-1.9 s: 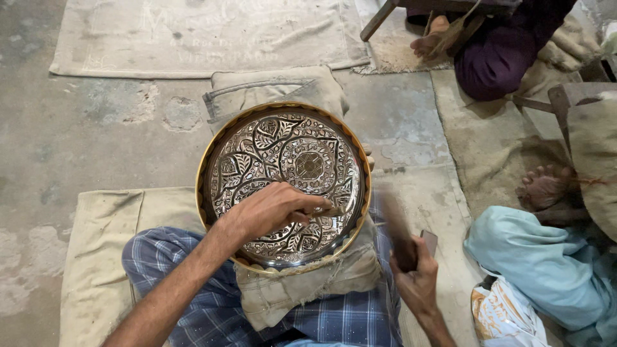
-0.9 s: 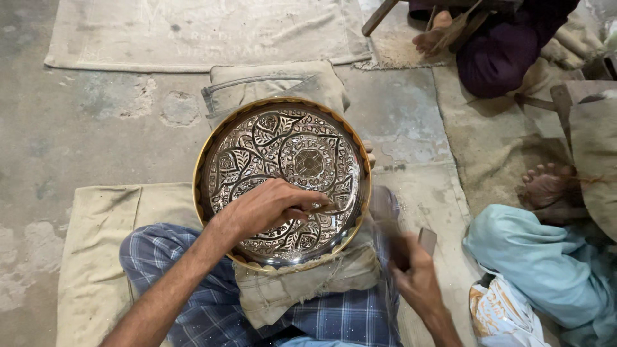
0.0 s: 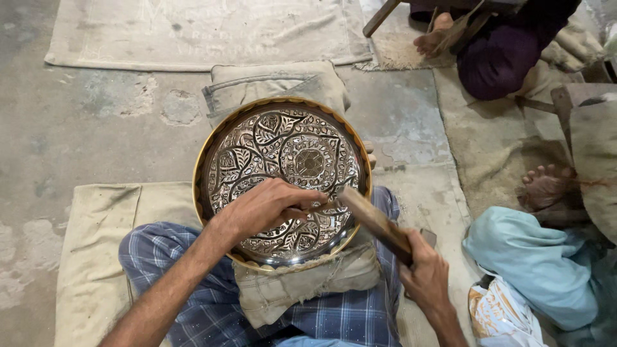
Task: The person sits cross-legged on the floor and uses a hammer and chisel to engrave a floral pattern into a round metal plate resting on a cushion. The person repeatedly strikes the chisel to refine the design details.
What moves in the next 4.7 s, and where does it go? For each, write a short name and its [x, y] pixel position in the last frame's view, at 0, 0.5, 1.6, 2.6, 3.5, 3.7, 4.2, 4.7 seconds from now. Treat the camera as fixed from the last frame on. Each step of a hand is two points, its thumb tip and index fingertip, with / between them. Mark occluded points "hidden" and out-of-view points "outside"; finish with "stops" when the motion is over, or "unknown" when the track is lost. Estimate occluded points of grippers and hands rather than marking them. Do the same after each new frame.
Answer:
wooden striking stick: [380, 227] [427, 219] [427, 217] [381, 214] [427, 208] [395, 210] [387, 210] [442, 237]
small metal chisel: [321, 206] [320, 205] [318, 202] [315, 201] [316, 202] [314, 203] [313, 202] [310, 188]
left hand: [309, 216]/[330, 200] [308, 216]/[328, 198] [309, 216]/[325, 192] [303, 215]/[321, 192] [298, 214]/[321, 192] [297, 216]/[318, 192] [297, 216]/[316, 192] [301, 205]/[314, 177]
right hand: [400, 258]/[398, 231] [397, 247]/[407, 230] [398, 238]/[411, 223] [403, 235]/[404, 217] [398, 230]/[410, 216] [403, 233]/[407, 214] [407, 237]/[410, 214] [397, 250]/[410, 241]

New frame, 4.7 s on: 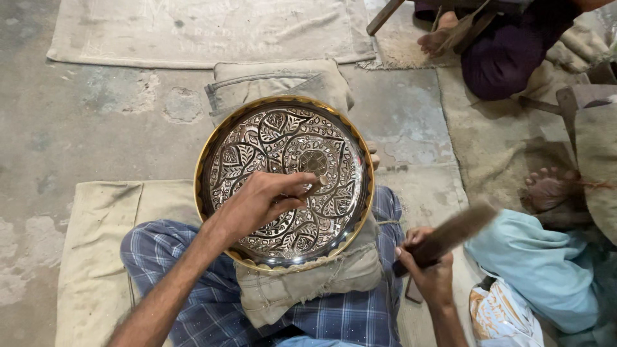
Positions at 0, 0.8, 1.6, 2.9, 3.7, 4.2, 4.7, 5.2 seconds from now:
wooden striking stick: [444, 239] [422, 205] [382, 203] [418, 192] [416, 194] [406, 190] [385, 194] [381, 193]
left hand: [304, 205]/[317, 178] [309, 206]/[328, 184] [310, 203]/[328, 183] [306, 204]/[325, 182] [306, 206]/[322, 181] [305, 204]/[318, 174] stops
right hand: [398, 252]/[412, 243] [392, 238]/[405, 234] [404, 230]/[407, 209] [408, 227]/[426, 190] [410, 221]/[429, 184] [411, 219]/[424, 184] [411, 223]/[406, 188] [407, 224]/[399, 186]

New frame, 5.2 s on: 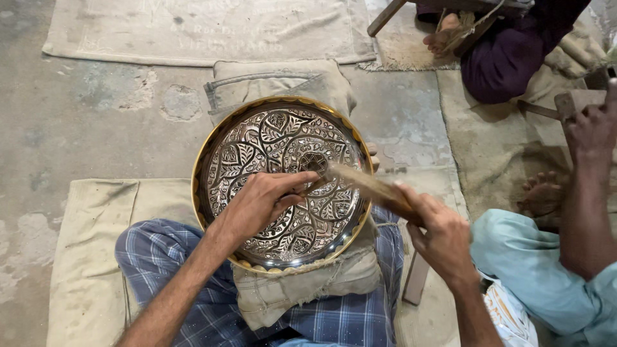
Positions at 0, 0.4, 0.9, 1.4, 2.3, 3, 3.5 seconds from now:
wooden striking stick: [384, 194] [408, 185] [388, 187] [385, 188] [401, 183] [446, 199] [413, 192]
small metal chisel: [316, 184] [313, 183] [313, 182] [309, 180] [310, 185] [296, 162] [285, 157]
left hand: [304, 202]/[318, 172] [302, 203]/[316, 173] [302, 202]/[312, 171] [299, 200]/[310, 169] [298, 202]/[308, 175] [294, 181]/[298, 151] [284, 179]/[284, 144]
right hand: [410, 226]/[403, 188] [414, 213]/[427, 175] [415, 214]/[410, 177] [415, 211]/[401, 177] [405, 216]/[412, 176] [371, 243]/[380, 237] [383, 232]/[392, 227]

